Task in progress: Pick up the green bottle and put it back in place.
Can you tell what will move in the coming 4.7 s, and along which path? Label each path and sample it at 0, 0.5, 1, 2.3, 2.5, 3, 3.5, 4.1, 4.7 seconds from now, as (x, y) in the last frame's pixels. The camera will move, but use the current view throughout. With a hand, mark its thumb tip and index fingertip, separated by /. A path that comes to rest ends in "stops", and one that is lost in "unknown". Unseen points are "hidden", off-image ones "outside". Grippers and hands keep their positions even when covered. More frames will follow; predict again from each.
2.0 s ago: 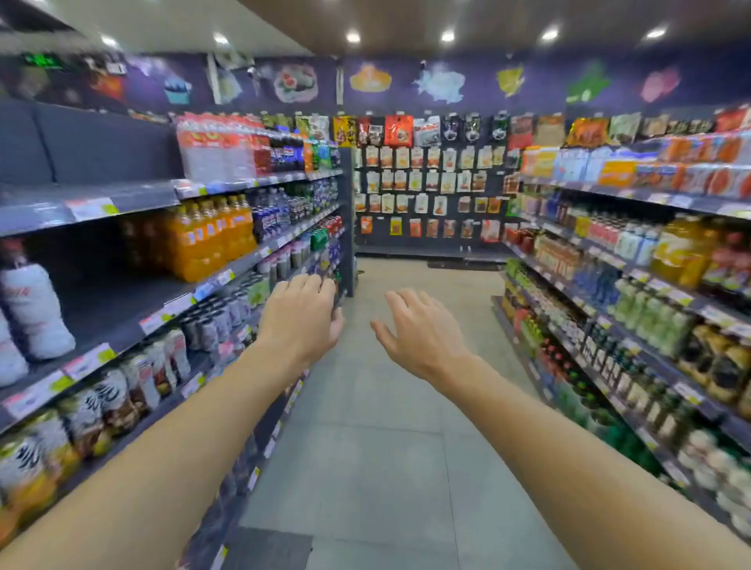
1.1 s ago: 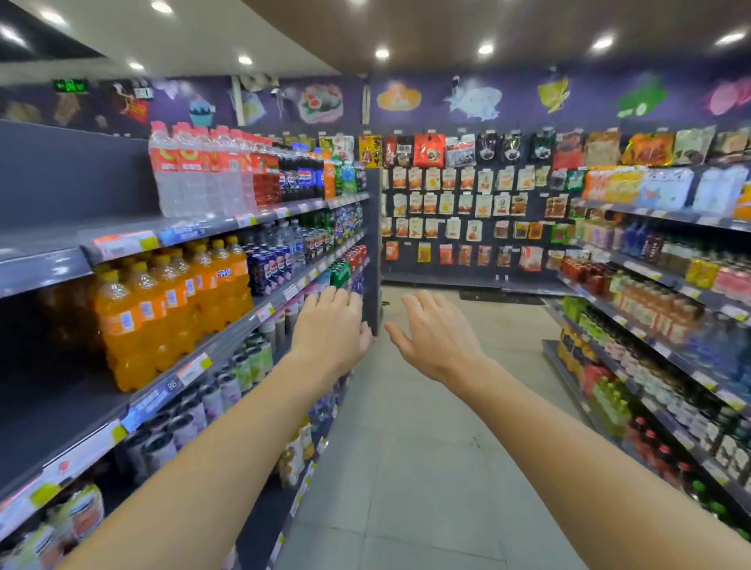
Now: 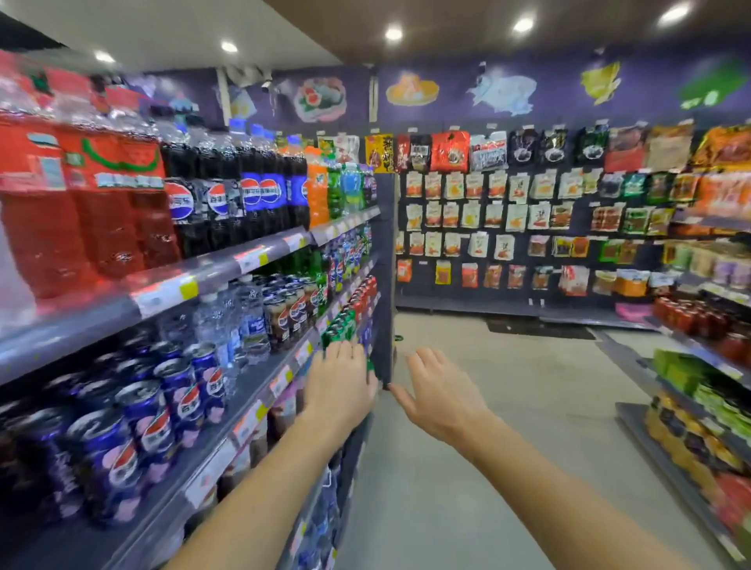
left hand: (371, 368)/(357, 353) (397, 309)/(385, 304) (396, 282)/(386, 279) (395, 254)/(385, 251) (392, 256)/(384, 259) (379, 255)/(370, 253) (377, 259)/(367, 259) (380, 247)/(373, 249) (379, 246)/(373, 246)
right hand: (391, 378)/(405, 357) (422, 310)/(428, 304) (419, 282)/(422, 277) (416, 251)/(414, 249) (408, 251)/(406, 248) (388, 251)/(384, 249) (382, 253)/(375, 250) (380, 244)/(374, 241) (364, 246)/(362, 241)

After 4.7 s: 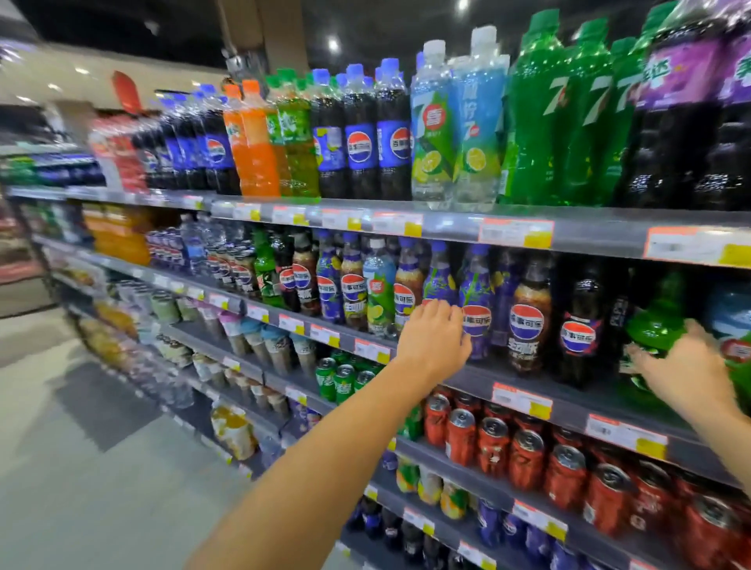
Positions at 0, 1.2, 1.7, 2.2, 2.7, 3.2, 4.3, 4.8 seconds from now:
green Mountain Dew bottle: (652, 341) (609, 341) (460, 341) (348, 325) (316, 307) (309, 292) (298, 302) (298, 301)
left hand: (463, 336)/(448, 321) (451, 345)/(440, 316) (445, 392)/(431, 341) (316, 359)/(311, 333) (269, 327)/(262, 299) (274, 302)/(269, 282) (281, 260)/(271, 236) (266, 269)/(262, 246)
right hand: (620, 351)/(667, 341) (584, 358)/(623, 321) (440, 359)/(468, 323) (322, 343)/(357, 309) (295, 316)/(322, 288) (290, 299)/(317, 277) (277, 308)/(309, 290) (277, 304)/(307, 289)

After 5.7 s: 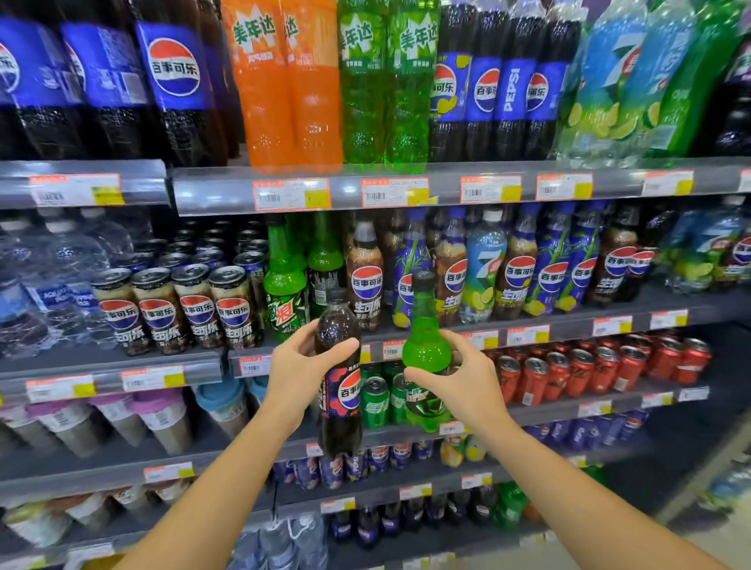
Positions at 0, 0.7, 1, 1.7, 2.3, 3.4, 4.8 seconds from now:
green Mountain Dew bottle: (425, 354) (462, 375) (532, 419) (640, 461) (505, 458) (328, 300) (325, 280)
black Pepsi bottle with black cap: (339, 374) (370, 392) (434, 445) (529, 475) (397, 467) (248, 346) (254, 323)
left hand: (354, 344)/(338, 321) (394, 357)/(378, 341) (466, 409)/(448, 394) (592, 436)/(582, 419) (438, 424)/(420, 404) (250, 312)/(244, 295) (255, 290)/(250, 266)
right hand: (404, 370)/(431, 333) (450, 395)/(470, 344) (532, 448)/(541, 383) (664, 498)/(657, 409) (513, 489)/(515, 412) (304, 311)/(336, 280) (306, 288)/(343, 261)

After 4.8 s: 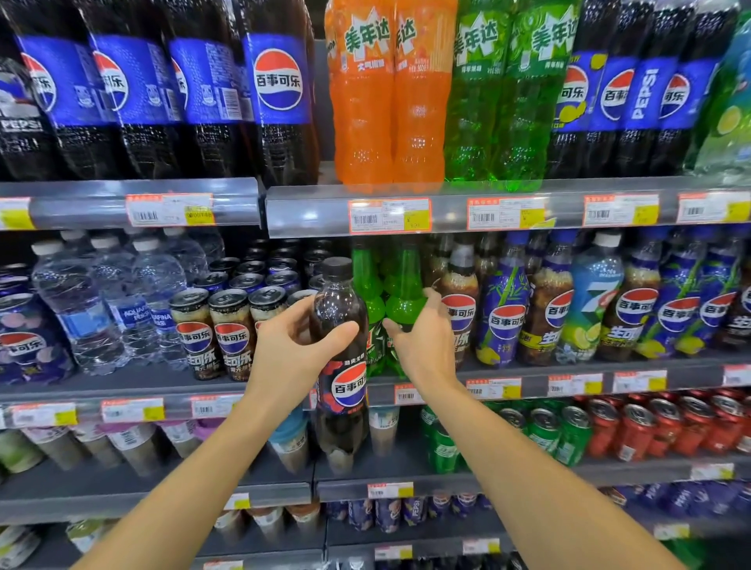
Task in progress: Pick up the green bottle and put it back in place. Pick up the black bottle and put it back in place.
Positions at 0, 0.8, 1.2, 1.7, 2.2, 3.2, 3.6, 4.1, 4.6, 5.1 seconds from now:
black Pepsi bottle with black cap: (340, 358) (355, 356) (413, 370) (604, 398) outside outside outside outside outside outside
left hand: (351, 324)/(346, 296) (368, 323)/(364, 297) (430, 343)/(417, 318) (617, 382)/(586, 339) outside outside outside outside outside outside
right hand: (388, 317)/(428, 287) (402, 338)/(413, 329) (405, 423)/(413, 386) (567, 453)/(567, 415) outside outside outside outside outside outside

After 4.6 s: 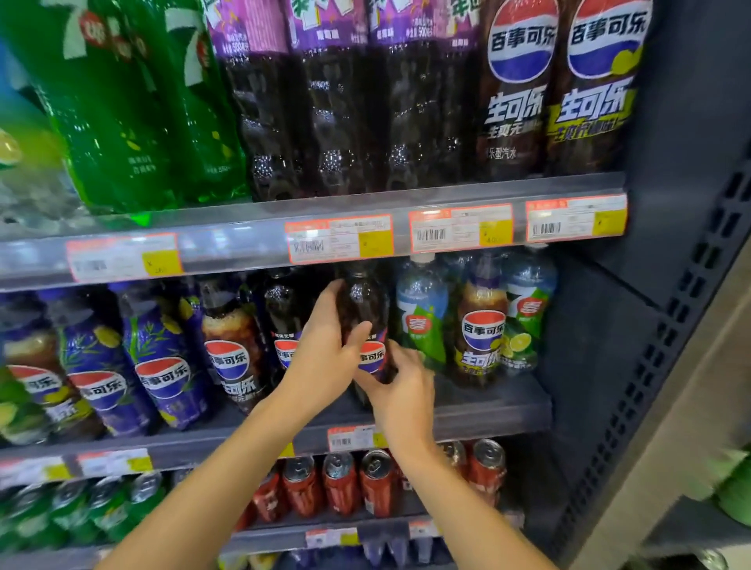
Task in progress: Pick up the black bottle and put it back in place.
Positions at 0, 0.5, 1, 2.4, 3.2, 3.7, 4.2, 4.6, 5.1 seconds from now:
left hand: (366, 325)/(344, 280) (361, 321)/(336, 272) (363, 322)/(336, 275) (15, 548)/(2, 495) (124, 504)/(108, 457) (102, 524)/(89, 488) (14, 558)/(7, 509) (107, 514)/(87, 478) (225, 438)/(210, 397)
right hand: (348, 367)/(371, 344) (353, 363)/(383, 334) (358, 372)/(384, 343) (105, 531)/(155, 457) (173, 501)/(225, 451) (151, 521)/(203, 465) (89, 543)/(146, 472) (172, 511)/(220, 461) (356, 379)/(405, 356)

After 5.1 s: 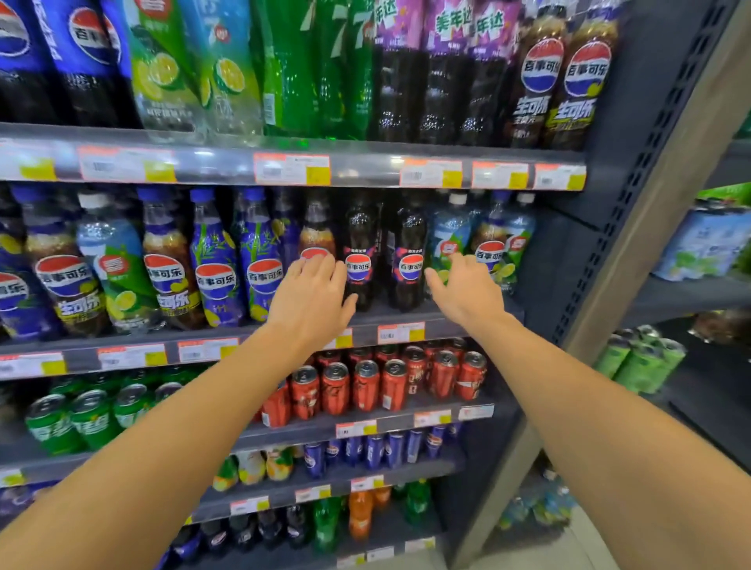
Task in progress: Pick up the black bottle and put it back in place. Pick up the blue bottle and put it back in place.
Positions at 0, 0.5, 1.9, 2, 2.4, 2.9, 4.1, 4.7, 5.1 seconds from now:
blue-capped lemon Pepsi bottle: (488, 244) (494, 245) (464, 261) (444, 264) (370, 286) (354, 290) (229, 327) (243, 361) (286, 408)
light blue 7UP bottle with white cap: (117, 266) (117, 266) (117, 266) (117, 266) (117, 266) (121, 267) (124, 351) (151, 381) (185, 436)
left hand: (349, 300)/(331, 277) (384, 300)/(362, 270) (167, 293)/(124, 284) (147, 289)/(106, 279) (124, 261)/(88, 241) (142, 252)/(73, 229) (144, 321)/(117, 291) (176, 361)/(143, 312) (215, 413)/(169, 356)
right hand: (429, 268)/(453, 260) (478, 254)/(505, 236) (439, 261)/(472, 234) (420, 268)/(454, 239) (352, 288)/(384, 255) (336, 290)/(368, 259) (215, 325)/(244, 290) (226, 363)/(253, 318) (260, 402)/(288, 351)

